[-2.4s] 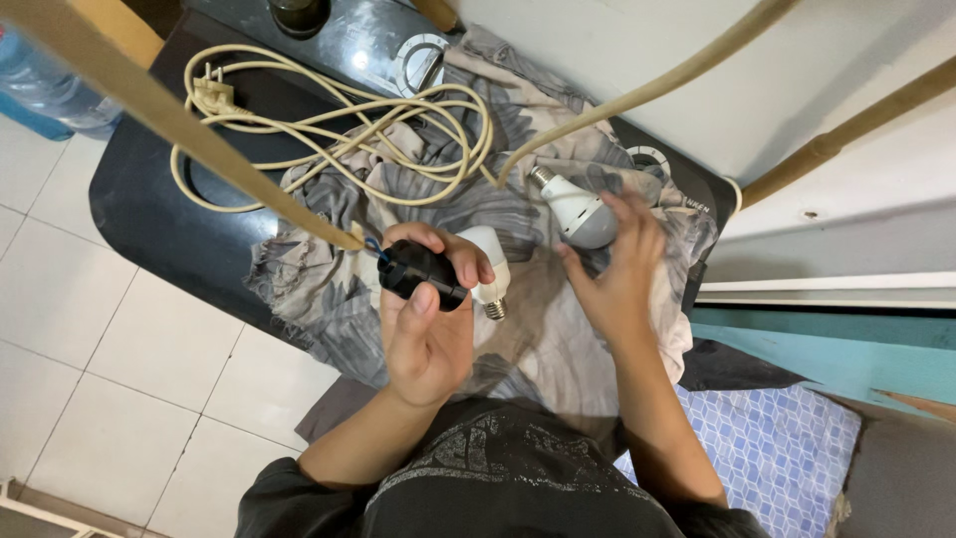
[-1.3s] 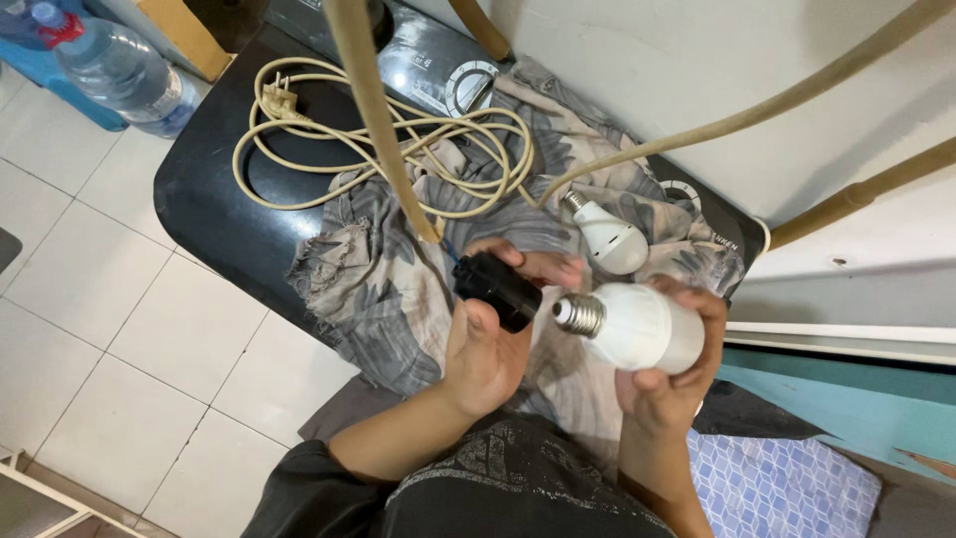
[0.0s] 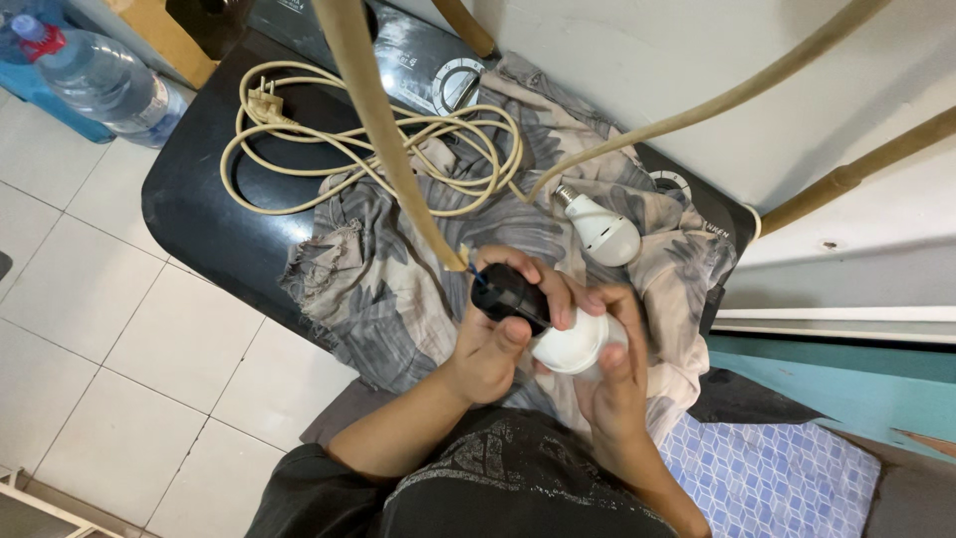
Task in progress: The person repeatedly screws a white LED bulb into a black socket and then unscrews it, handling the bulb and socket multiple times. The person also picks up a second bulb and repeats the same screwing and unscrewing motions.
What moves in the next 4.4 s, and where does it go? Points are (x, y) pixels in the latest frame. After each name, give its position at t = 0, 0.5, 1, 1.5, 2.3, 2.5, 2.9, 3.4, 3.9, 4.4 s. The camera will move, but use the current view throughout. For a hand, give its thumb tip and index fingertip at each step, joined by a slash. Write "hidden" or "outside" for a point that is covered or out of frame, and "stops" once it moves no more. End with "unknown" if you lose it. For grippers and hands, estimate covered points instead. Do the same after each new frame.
black lamp socket on a cord: (509, 297) (485, 294) (506, 328) (465, 285) (463, 285) (471, 278) (490, 287) (475, 280) (487, 294) (519, 311)
large cylindrical white LED bulb: (577, 341) (570, 330) (575, 363) (552, 328) (552, 321) (554, 325) (565, 336) (556, 330) (561, 337) (578, 359)
left hand: (516, 332)/(531, 281) (498, 330)/(503, 275) (521, 371)/(526, 308) (473, 317)/(481, 263) (473, 318)/(476, 263) (471, 310)/(487, 257) (489, 324)/(508, 270) (471, 308)/(495, 260) (491, 326)/(505, 271) (525, 345)/(541, 294)
right hand: (620, 353)/(591, 301) (552, 373)/(587, 289) (640, 343)/(551, 334) (539, 374)/(597, 307) (552, 390)/(599, 300) (539, 368)/(595, 308) (621, 362)/(568, 307) (543, 375)/(589, 299) (574, 389)/(589, 283) (614, 363)/(578, 306)

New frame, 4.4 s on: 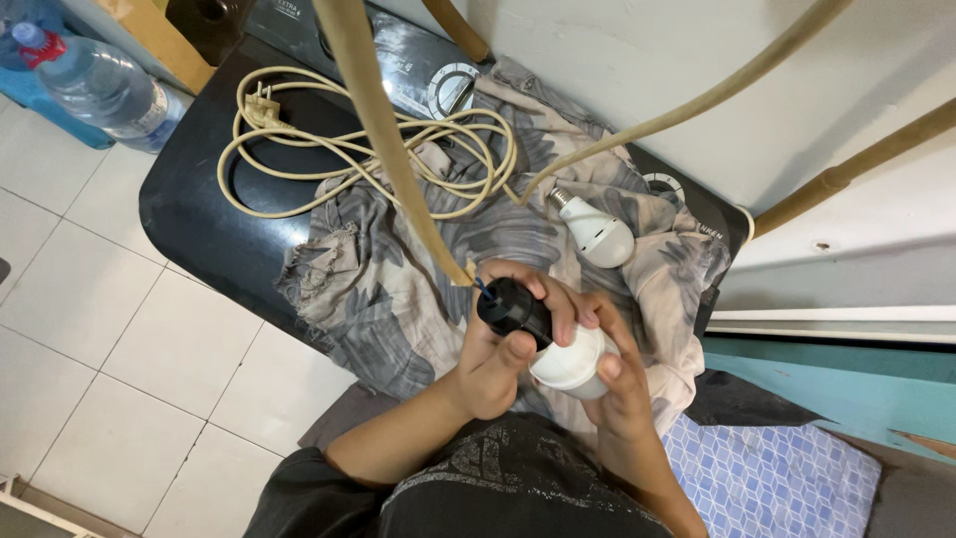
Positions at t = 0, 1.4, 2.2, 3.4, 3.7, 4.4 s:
black lamp socket on a cord: (514, 311) (516, 294) (438, 268) (490, 269) stops
large cylindrical white LED bulb: (575, 360) (566, 331) (449, 292) (475, 282) stops
small round white LED bulb: (596, 232) (596, 232) (595, 231) (601, 310) (593, 329) (576, 298)
left hand: (521, 345)/(538, 295) (533, 324)/(536, 271) (493, 270)/(484, 256) (584, 347)/(589, 279) (575, 364)/(582, 303) (546, 317)/(552, 308)
right hand: (612, 364)/(576, 307) (569, 362)/(580, 293) (577, 260)/(613, 213) (595, 327)/(615, 279) (590, 348)/(607, 290) (613, 294)/(655, 254)

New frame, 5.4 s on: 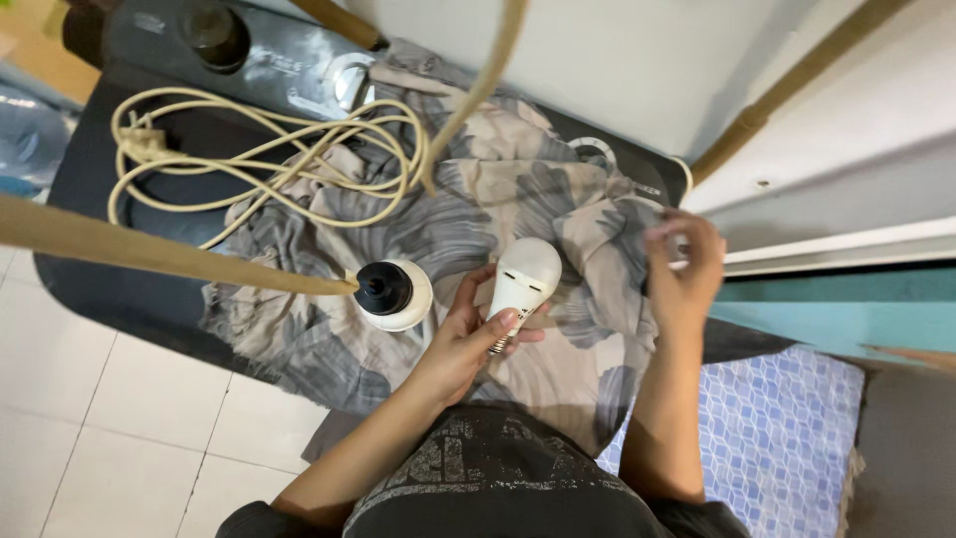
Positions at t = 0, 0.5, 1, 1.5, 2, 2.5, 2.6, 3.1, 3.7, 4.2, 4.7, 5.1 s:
small round white LED bulb: (524, 284) (516, 313) (543, 324) (531, 334) (545, 310) (543, 351) (543, 340) (532, 317) (547, 315) (516, 297) (492, 269) (502, 281)
grey and beige patterned cloth: (460, 247) (444, 257) (436, 259) (435, 257) (419, 262) (418, 268) (421, 269) (418, 269) (419, 264) (431, 264) (423, 264) (421, 262)
left hand: (511, 312)/(502, 268) (533, 329)/(512, 267) (547, 357)/(531, 280) (535, 343)/(533, 313) (542, 329)/(515, 264) (522, 336)/(561, 301) (527, 328)/(559, 298) (542, 338)/(506, 259) (552, 341)/(511, 254) (535, 334)/(515, 264) (504, 273)/(482, 224) (535, 299)/(491, 249)
right hand: (651, 240)/(665, 240) (530, 313)/(528, 301) (576, 267)/(548, 280) (542, 302)/(529, 298) (591, 272)/(561, 262) (563, 330)/(546, 322) (569, 313)/(550, 311) (557, 293)/(542, 280) (591, 271)/(563, 275) (637, 250)/(606, 236) (596, 271)/(607, 260) (589, 276)/(602, 271)

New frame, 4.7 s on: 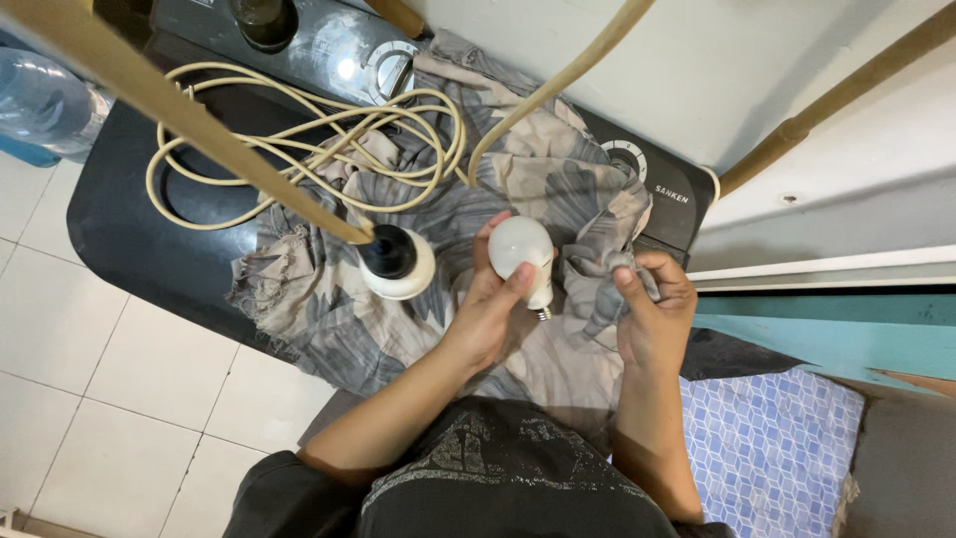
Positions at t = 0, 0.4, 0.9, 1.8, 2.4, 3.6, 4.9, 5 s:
small round white LED bulb: (523, 259) (532, 271) (498, 267) (529, 285) (535, 295) (533, 288) (544, 278) (545, 274)
left hand: (530, 264)/(509, 216) (559, 293)/(518, 241) (503, 270)/(490, 245) (538, 307)/(497, 262) (551, 324)/(509, 277) (552, 314)/(503, 281) (563, 304)/(536, 256) (561, 302)/(533, 253)
right hand: (619, 270)/(631, 260) (614, 274)/(627, 270) (536, 295)/(510, 263) (596, 236)/(583, 239) (600, 251)/(573, 265) (581, 251)/(585, 235) (590, 240)/(583, 230) (592, 238)/(585, 223)

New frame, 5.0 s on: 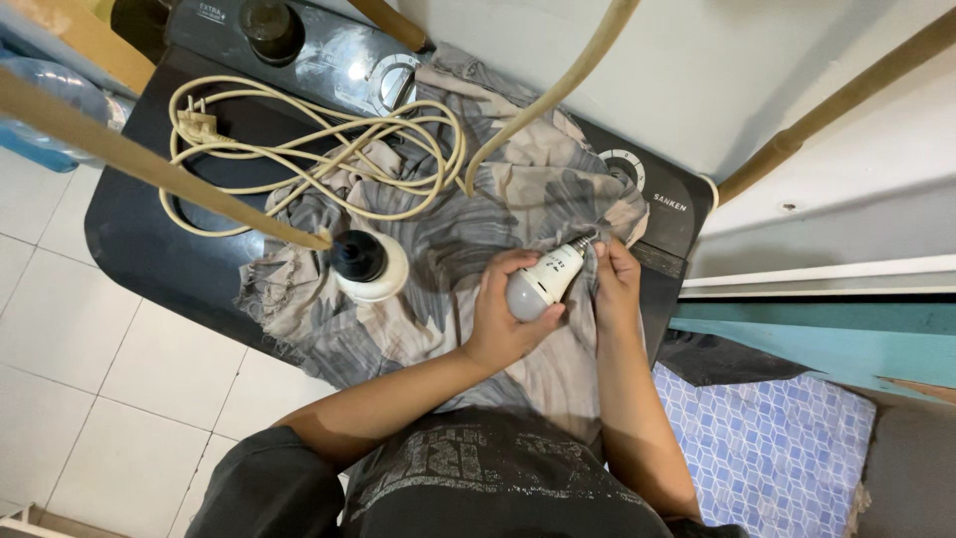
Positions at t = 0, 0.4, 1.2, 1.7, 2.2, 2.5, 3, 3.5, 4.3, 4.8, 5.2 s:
small round white LED bulb: (544, 281) (545, 280) (540, 277) (548, 266) (539, 267) (550, 263) (540, 256) (552, 258) (553, 258) (551, 254) (536, 254)
left hand: (560, 308)/(531, 261) (565, 307)/(532, 259) (551, 294)/(528, 254) (563, 304)/(531, 256) (537, 294)/(515, 254) (559, 304)/(522, 254) (555, 291)/(518, 256) (551, 296)/(530, 258) (557, 297)/(531, 261) (561, 293)/(520, 250) (497, 258)/(506, 243)
right hand: (591, 244)/(584, 229) (591, 243)/(585, 226) (590, 245)/(584, 233) (549, 271)/(549, 238) (585, 257)/(580, 227) (633, 260)/(565, 215) (561, 262)/(553, 255) (559, 271)/(544, 242) (558, 264)/(557, 237) (579, 280)/(552, 250) (562, 256)/(550, 229)

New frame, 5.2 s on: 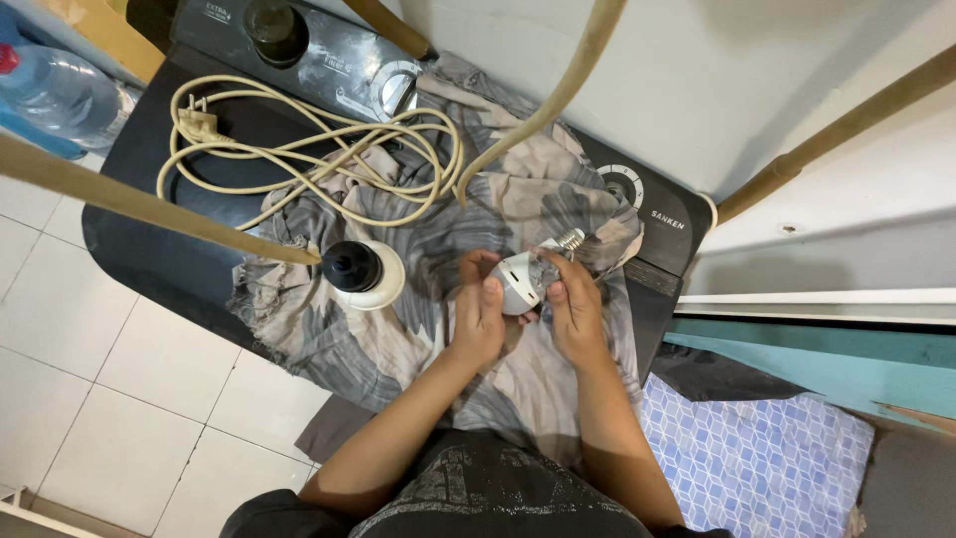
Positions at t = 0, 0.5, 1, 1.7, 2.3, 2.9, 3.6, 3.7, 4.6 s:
small round white LED bulb: (529, 276) (538, 275) (543, 277) (547, 290) (539, 294) (536, 297) (540, 303) (543, 304) (543, 294)
left hand: (489, 280)/(500, 263) (525, 306)/(502, 267) (552, 319)/(510, 255) (544, 324)/(535, 270) (545, 323)/(531, 269) (544, 326)/(530, 274) (541, 325)/(531, 280) (543, 330)/(533, 281) (553, 327)/(534, 282)
right hand: (553, 281)/(543, 252) (591, 261)/(587, 251) (582, 280)/(566, 256) (621, 267)/(598, 247) (579, 272)/(588, 253) (575, 281)/(573, 254) (607, 280)/(585, 265) (619, 271)/(592, 246) (578, 281)/(561, 251)

